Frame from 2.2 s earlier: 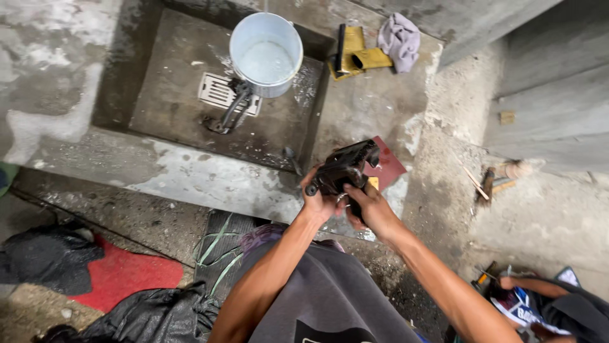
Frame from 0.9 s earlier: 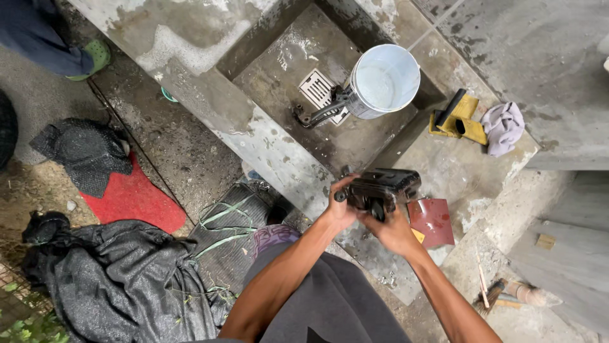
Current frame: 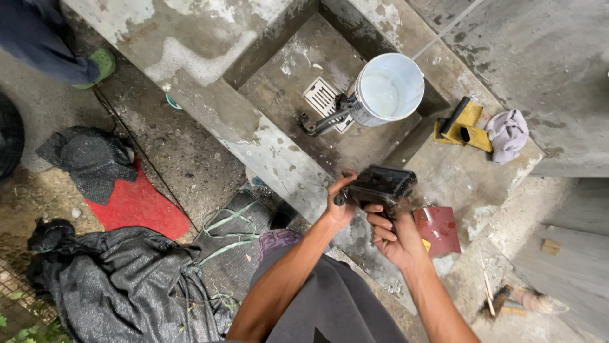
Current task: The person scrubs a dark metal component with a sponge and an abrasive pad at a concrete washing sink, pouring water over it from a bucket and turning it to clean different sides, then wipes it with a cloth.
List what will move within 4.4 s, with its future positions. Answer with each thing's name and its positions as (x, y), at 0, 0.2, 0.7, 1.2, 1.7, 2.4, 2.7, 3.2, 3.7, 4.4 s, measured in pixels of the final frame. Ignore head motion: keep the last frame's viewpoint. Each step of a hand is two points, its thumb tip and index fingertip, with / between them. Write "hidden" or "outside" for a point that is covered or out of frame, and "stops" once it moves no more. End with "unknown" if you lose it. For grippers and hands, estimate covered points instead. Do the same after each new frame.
dark metal caliper component: (379, 188) (378, 188) (376, 191) (373, 196) (372, 191) (363, 187) (374, 197) (375, 199) (403, 191) (389, 207)
black sandpaper with yellow backing: (390, 212) (389, 215) (386, 209) (391, 203) (383, 213) (406, 210) (396, 207) (371, 218) (415, 204) (398, 222)
left hand: (352, 177)/(353, 175) (353, 175)/(354, 175) (351, 178)/(353, 176) (350, 181)/(365, 184) (349, 178)/(361, 179) (352, 181)/(373, 188) (351, 181)/(369, 187) (356, 179)/(366, 184) (375, 187)/(373, 186) (374, 188)/(380, 185)
right hand: (391, 200)/(377, 199) (385, 200)/(375, 202) (371, 205)/(375, 220) (377, 213)/(388, 222) (380, 213)/(377, 228) (399, 225)/(398, 218) (387, 233)/(389, 231) (359, 221)/(365, 219) (398, 200)/(400, 219) (381, 231)/(376, 221)

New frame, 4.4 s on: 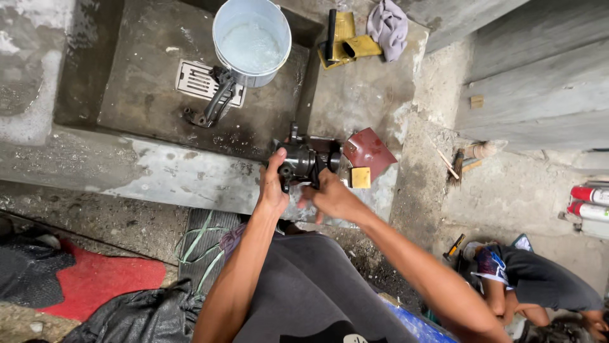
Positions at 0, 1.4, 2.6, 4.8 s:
dark metal caliper component: (306, 160) (201, 107) (195, 73) hidden
black sandpaper with yellow backing: (320, 171) (356, 95) stops
left hand: (281, 152)/(290, 142) (158, 103)/(187, 96) (151, 60)/(173, 85) unknown
right hand: (308, 189)/(300, 181) (244, 34)/(250, 45) (232, 33)/(225, 44) (255, 35)/(254, 46)

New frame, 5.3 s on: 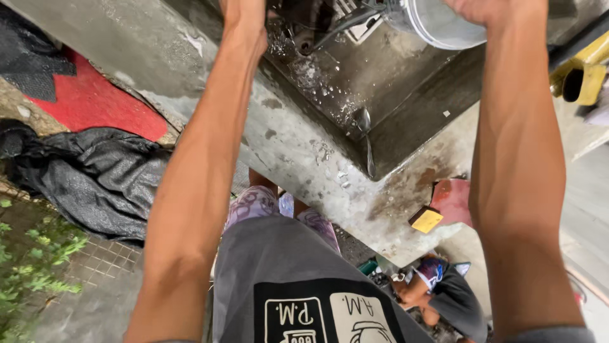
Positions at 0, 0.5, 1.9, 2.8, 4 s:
dark metal caliper component: hidden outside outside outside (501, 208)

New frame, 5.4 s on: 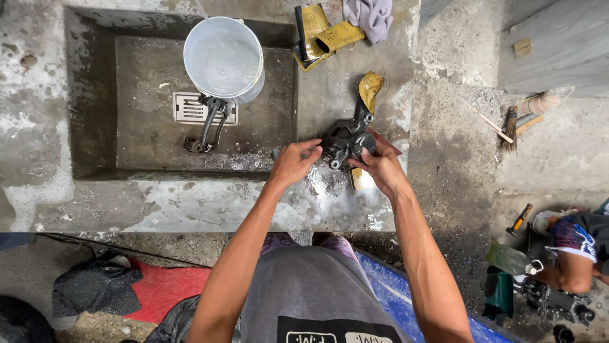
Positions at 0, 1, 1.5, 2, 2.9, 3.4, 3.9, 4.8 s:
dark metal caliper component: (346, 141) (331, 129) (330, 128) (327, 129) (385, 138) (377, 134) (339, 141) (316, 160)
black sandpaper with yellow backing: (369, 91) (369, 91) (369, 91) (369, 91) (369, 94) (395, 86) (391, 90) (391, 92)
yellow printed sandpaper sheet: (340, 37) (340, 37) (340, 37) (340, 37) (340, 37) (340, 37) (340, 37) (367, 70)
left hand: (320, 148)/(318, 139) (256, 130)/(255, 122) unknown
right hand: (364, 152)/(357, 143) (346, 129)/(344, 128) (346, 131)/(346, 128) (347, 133)/(347, 127) (372, 117)/(365, 119) (395, 97)/(392, 104) (381, 90)/(395, 74) (388, 55)/(397, 56)

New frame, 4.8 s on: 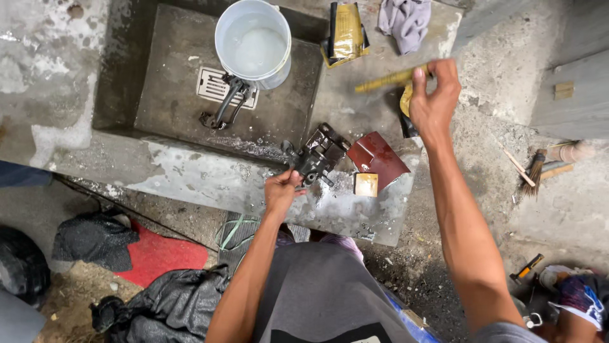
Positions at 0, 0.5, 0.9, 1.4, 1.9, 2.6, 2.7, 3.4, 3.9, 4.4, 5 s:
black sandpaper with yellow backing: (407, 107) (407, 107) (407, 107) (410, 110) (400, 116) (344, 128) (343, 127) (361, 140) (384, 139) (395, 171) (394, 177)
yellow printed sandpaper sheet: (390, 79) (379, 130) (349, 125) (344, 105) (331, 100) stops
small yellow sponge block: (365, 185) (365, 185) (365, 185) (365, 185) (365, 185) (365, 185) (363, 183) (388, 157) (396, 171) (407, 164) (412, 177)
left hand: (297, 168)/(302, 165) (287, 166)/(288, 163) (344, 120)/(344, 119) (353, 106)/(347, 94) (379, 102)/(365, 96) (344, 124)/(346, 117) (338, 123)/(341, 114) (351, 125)/(355, 118) (395, 183)/(410, 154) (411, 184)/(406, 160) (403, 181)/(396, 169)
right hand: (412, 66)/(420, 69) (411, 116)/(409, 119) (387, 119)/(385, 119) (417, 113)/(425, 110) (421, 118)/(409, 131) (374, 177)/(382, 158) (372, 190)/(379, 162) (389, 163)/(386, 153) (389, 170)/(392, 157) (420, 173)/(417, 162) (409, 181)/(413, 170)

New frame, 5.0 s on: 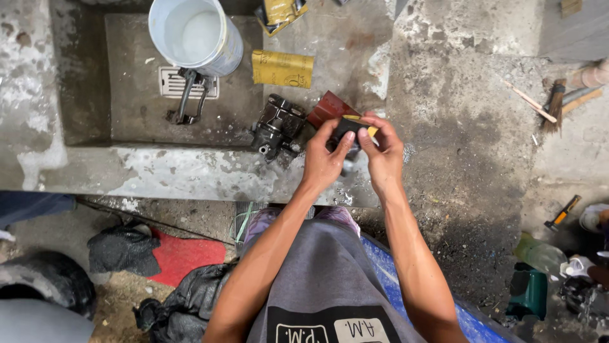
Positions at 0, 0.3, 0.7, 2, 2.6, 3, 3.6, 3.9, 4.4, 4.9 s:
dark metal caliper component: (278, 127) (278, 127) (278, 127) (278, 127) (278, 127) (278, 127) (280, 126) (281, 125) (301, 146) (291, 142)
black sandpaper with yellow backing: (350, 133) (347, 147) (334, 148) (320, 138) (326, 138) (323, 148) (364, 172) (365, 176) (370, 176) (353, 169)
small yellow sponge block: (371, 131) (365, 138) (351, 139) hidden hidden hidden (382, 166) (384, 159) (379, 152) (373, 152)
left hand: (352, 134)/(345, 124) (347, 143)/(341, 133) (334, 149)/(329, 140) (314, 139)/(308, 131) (320, 137)/(320, 128) (324, 150)/(322, 147) (265, 168)/(276, 126) (259, 156)/(278, 129) (306, 165)/(293, 136) (297, 143)/(290, 134)
right hand: (361, 133)/(363, 121) (352, 136)/(356, 126) (338, 148)/(345, 135) (321, 161)/(319, 143) (317, 150)/(336, 134) (322, 165)/(333, 153) (372, 157)/(362, 148) (375, 165)/(368, 154) (382, 160)/(372, 161) (363, 157)/(367, 154)

